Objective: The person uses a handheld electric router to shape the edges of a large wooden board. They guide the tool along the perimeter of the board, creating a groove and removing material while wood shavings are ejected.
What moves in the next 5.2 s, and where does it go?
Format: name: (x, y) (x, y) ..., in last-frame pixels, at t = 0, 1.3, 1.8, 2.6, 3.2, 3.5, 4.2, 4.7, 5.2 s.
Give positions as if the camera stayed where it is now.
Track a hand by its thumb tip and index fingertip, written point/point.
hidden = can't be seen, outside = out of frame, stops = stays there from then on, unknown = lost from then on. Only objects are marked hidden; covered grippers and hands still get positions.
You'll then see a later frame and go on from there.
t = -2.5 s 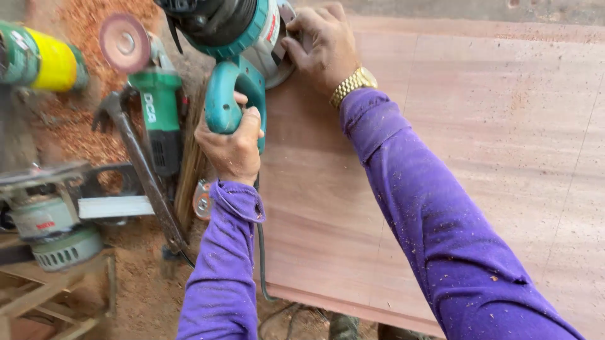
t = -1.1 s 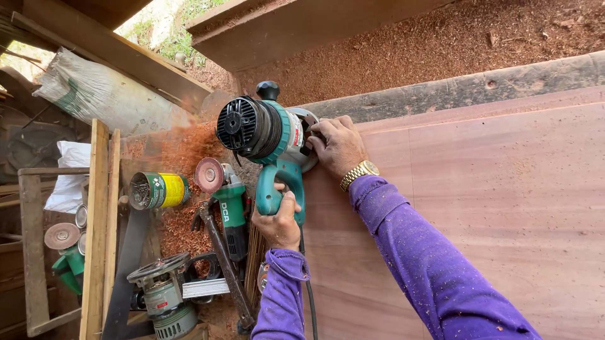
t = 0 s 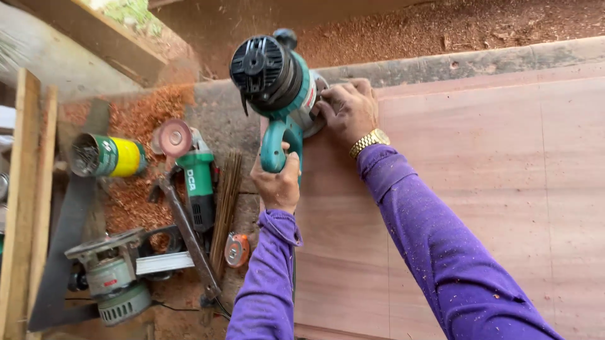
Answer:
teal and black electric router: (284, 90) (386, 95) (440, 85) (548, 66) outside outside outside outside outside
left hand: (293, 156)/(290, 149) (389, 148)/(384, 145) (351, 197)/(346, 199) (542, 141)/(539, 131) outside outside outside outside outside
right hand: (319, 107)/(324, 97) (419, 98)/(424, 92) (347, 202)/(352, 200) (569, 86)/(582, 76) outside outside outside outside outside

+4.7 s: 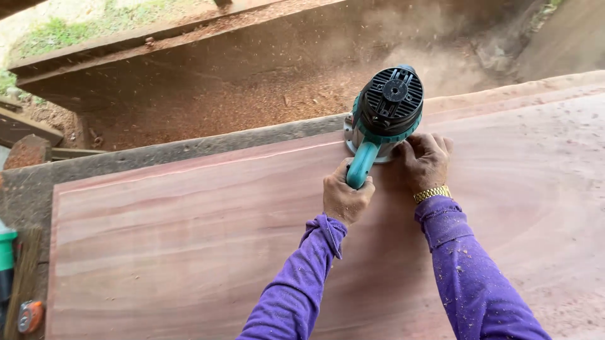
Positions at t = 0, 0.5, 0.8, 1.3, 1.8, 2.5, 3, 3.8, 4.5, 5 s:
teal and black electric router: (384, 116) (454, 103) (462, 99) (470, 94) (478, 95) (578, 75) outside outside outside outside
left hand: (367, 182)/(365, 173) (440, 167)/(436, 158) (453, 159)/(452, 152) (463, 154)/(454, 162) (471, 152)/(465, 143) (571, 133)/(566, 127) outside outside outside outside
right hand: (401, 144)/(409, 139) (467, 129)/(477, 126) (478, 124)/(489, 117) (493, 115)/(500, 110) (504, 114)/(509, 107) (598, 96)/outside outside outside outside outside

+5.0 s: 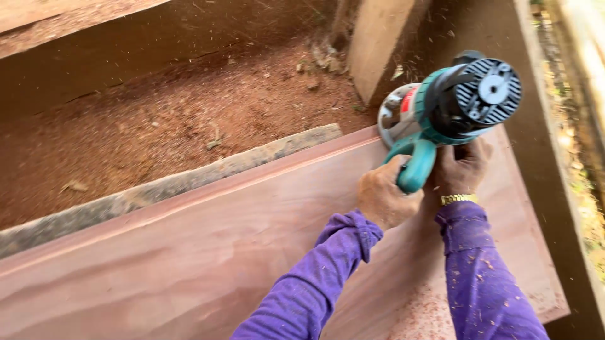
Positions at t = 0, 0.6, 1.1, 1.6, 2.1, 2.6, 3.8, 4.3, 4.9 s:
teal and black electric router: (444, 109) (489, 98) (527, 92) (549, 90) (555, 88) (557, 89) (582, 144) (591, 185) (594, 214)
left hand: (416, 188)/(415, 164) (460, 169)/(458, 153) (494, 162)/(502, 153) (524, 158)/(534, 148) (523, 156)/(535, 144) (531, 157)/(544, 146) (533, 199)/(547, 189) (541, 235)/(552, 226) (541, 264)/(548, 258)
right hand: (447, 139)/(449, 148) (488, 127)/(498, 128) (522, 123)/(538, 118) (528, 118)/(537, 113) (533, 117)/(542, 113) (528, 117)/(536, 114) (566, 168)/(574, 169) (577, 206)/(586, 206) (584, 244)/(597, 243)

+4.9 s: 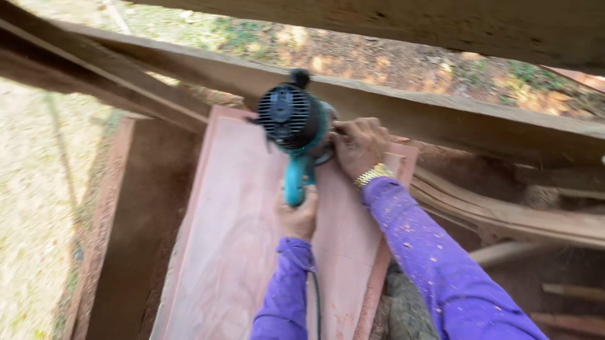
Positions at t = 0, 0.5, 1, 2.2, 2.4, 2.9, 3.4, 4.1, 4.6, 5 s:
teal and black electric router: (295, 127) (334, 136) (373, 144) (427, 157) (425, 159) (415, 181) (422, 153) (425, 149) (436, 147) (430, 146)
left hand: (310, 187)/(303, 181) (343, 201)/(338, 195) (377, 211)/(375, 205) (412, 223)/(408, 221) (408, 227)/(406, 223) (398, 244)/(394, 245) (403, 217)/(398, 218) (413, 206)/(407, 197) (423, 203)/(417, 194) (418, 201)/(413, 193)
right hand: (332, 135)/(335, 126) (368, 146)/(373, 137) (406, 154)/(413, 146) (452, 171)/(461, 165) (454, 173)/(462, 169) (446, 189)/(452, 187) (451, 166)/(459, 163) (462, 163)/(474, 158) (471, 167)/(480, 160) (464, 165)/(474, 158)

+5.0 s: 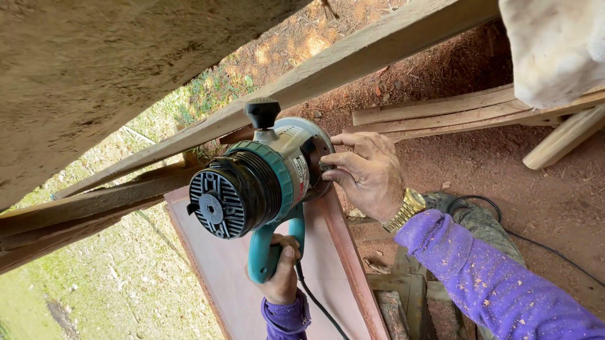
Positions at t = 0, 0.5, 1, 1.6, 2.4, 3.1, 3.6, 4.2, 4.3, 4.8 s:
teal and black electric router: (265, 184) (260, 186) (244, 189) (226, 196) (200, 205) (178, 212) (166, 217) (154, 221) (153, 221) (147, 223)
left hand: (289, 246)/(283, 237) (286, 248)/(287, 248) (271, 250)/(272, 251) (250, 253)/(251, 252) (224, 257)/(218, 252) (203, 261)/(196, 257) (188, 264)/(183, 260) (176, 266)/(170, 262) (174, 266)/(168, 262) (166, 269)/(162, 264)
right hand: (324, 170)/(324, 161) (319, 173)/(319, 163) (302, 175)/(302, 169) (275, 186)/(275, 177) (242, 199)/(243, 185) (221, 202)/(219, 191) (206, 208)/(205, 196) (194, 211)/(193, 201) (193, 211)/(192, 201) (187, 211)/(186, 202)

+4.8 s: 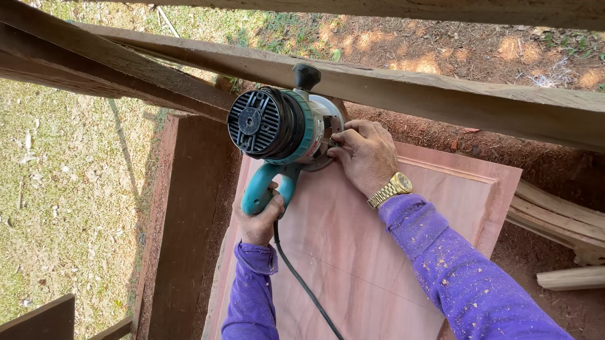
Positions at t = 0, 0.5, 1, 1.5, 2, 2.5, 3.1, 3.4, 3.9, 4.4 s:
teal and black electric router: (284, 131) (269, 127) (257, 126) (248, 123) (238, 118) (232, 118) (232, 119) (231, 120) stops
left hand: (281, 197)/(277, 188) (271, 194)/(264, 184) (260, 190)/(254, 180) (257, 183)/(249, 174) (251, 178)/(244, 169) (247, 174)/(239, 167) (248, 177)/(240, 169) stops
right hand: (329, 147)/(336, 137) (315, 144)/(321, 134) (305, 141)/(308, 131) (295, 136)/(299, 125) (285, 130)/(290, 120) (278, 127)/(282, 117) (276, 125)/(278, 116) (276, 126)/(277, 117) (274, 126)/(275, 117) (271, 132)/(271, 113)

